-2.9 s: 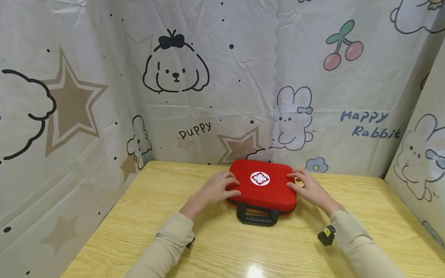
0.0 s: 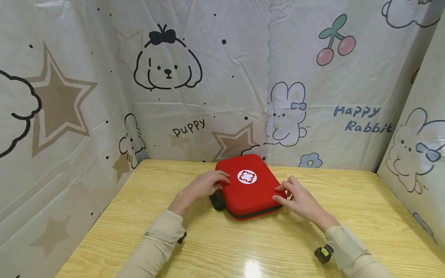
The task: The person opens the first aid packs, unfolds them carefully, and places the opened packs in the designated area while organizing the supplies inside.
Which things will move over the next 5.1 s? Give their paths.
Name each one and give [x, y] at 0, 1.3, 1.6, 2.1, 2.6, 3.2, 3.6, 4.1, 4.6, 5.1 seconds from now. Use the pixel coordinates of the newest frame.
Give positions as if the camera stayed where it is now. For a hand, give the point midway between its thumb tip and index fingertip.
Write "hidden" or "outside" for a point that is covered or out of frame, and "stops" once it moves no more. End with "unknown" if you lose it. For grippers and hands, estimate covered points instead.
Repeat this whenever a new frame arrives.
left hand: [225, 183] [255, 187] stops
right hand: [272, 194] [268, 193] [276, 192] [280, 198] [279, 199] [280, 198] [281, 200] [280, 205] [278, 207] [271, 208]

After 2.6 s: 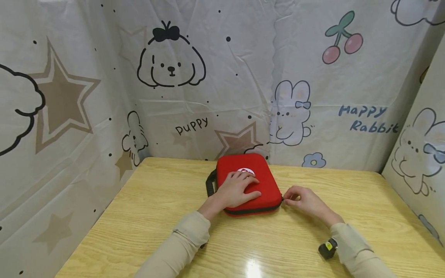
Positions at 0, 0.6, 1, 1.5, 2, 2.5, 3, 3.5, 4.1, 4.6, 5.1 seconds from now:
right hand: [282, 199] [283, 198] [284, 200] [283, 205] [281, 207] [274, 208] [270, 210] [270, 210] [281, 203] [285, 199] [284, 203]

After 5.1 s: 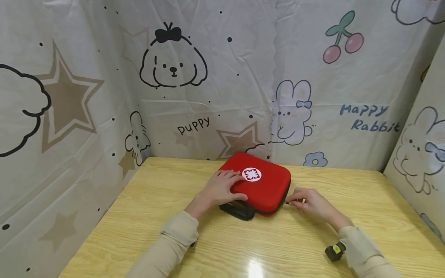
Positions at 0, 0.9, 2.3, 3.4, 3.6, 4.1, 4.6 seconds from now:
right hand: [285, 202] [283, 206] [287, 203] [282, 204] [281, 204] [275, 205] [278, 203]

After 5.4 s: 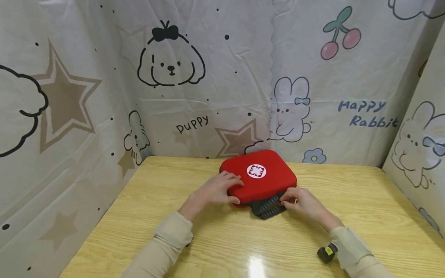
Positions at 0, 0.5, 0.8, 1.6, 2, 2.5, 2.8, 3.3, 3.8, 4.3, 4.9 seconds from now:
left hand: [240, 192] [241, 192] [241, 192] [243, 193] [247, 196] [253, 198] [256, 198] [242, 190] [249, 192] [252, 193] [255, 194]
right hand: [279, 201] [279, 202] [278, 202] [276, 204] [271, 207] [269, 211] [270, 211] [274, 206] [281, 207] [281, 211] [275, 211]

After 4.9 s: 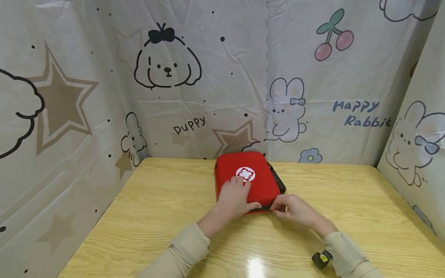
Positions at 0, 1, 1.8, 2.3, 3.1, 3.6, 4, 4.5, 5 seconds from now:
right hand: [272, 210] [274, 211] [276, 210] [280, 211] [276, 216] [269, 211] [273, 193] [271, 170] [271, 167]

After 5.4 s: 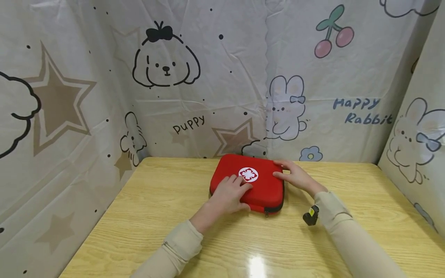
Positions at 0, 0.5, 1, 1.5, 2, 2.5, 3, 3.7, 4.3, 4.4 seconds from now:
left hand: [250, 196] [246, 194] [235, 186] [230, 181] [227, 176] [225, 174] [238, 178] [274, 193] [280, 205] [280, 205]
right hand: [272, 167] [274, 171] [277, 180] [276, 188] [272, 196] [270, 197] [281, 200] [280, 203] stops

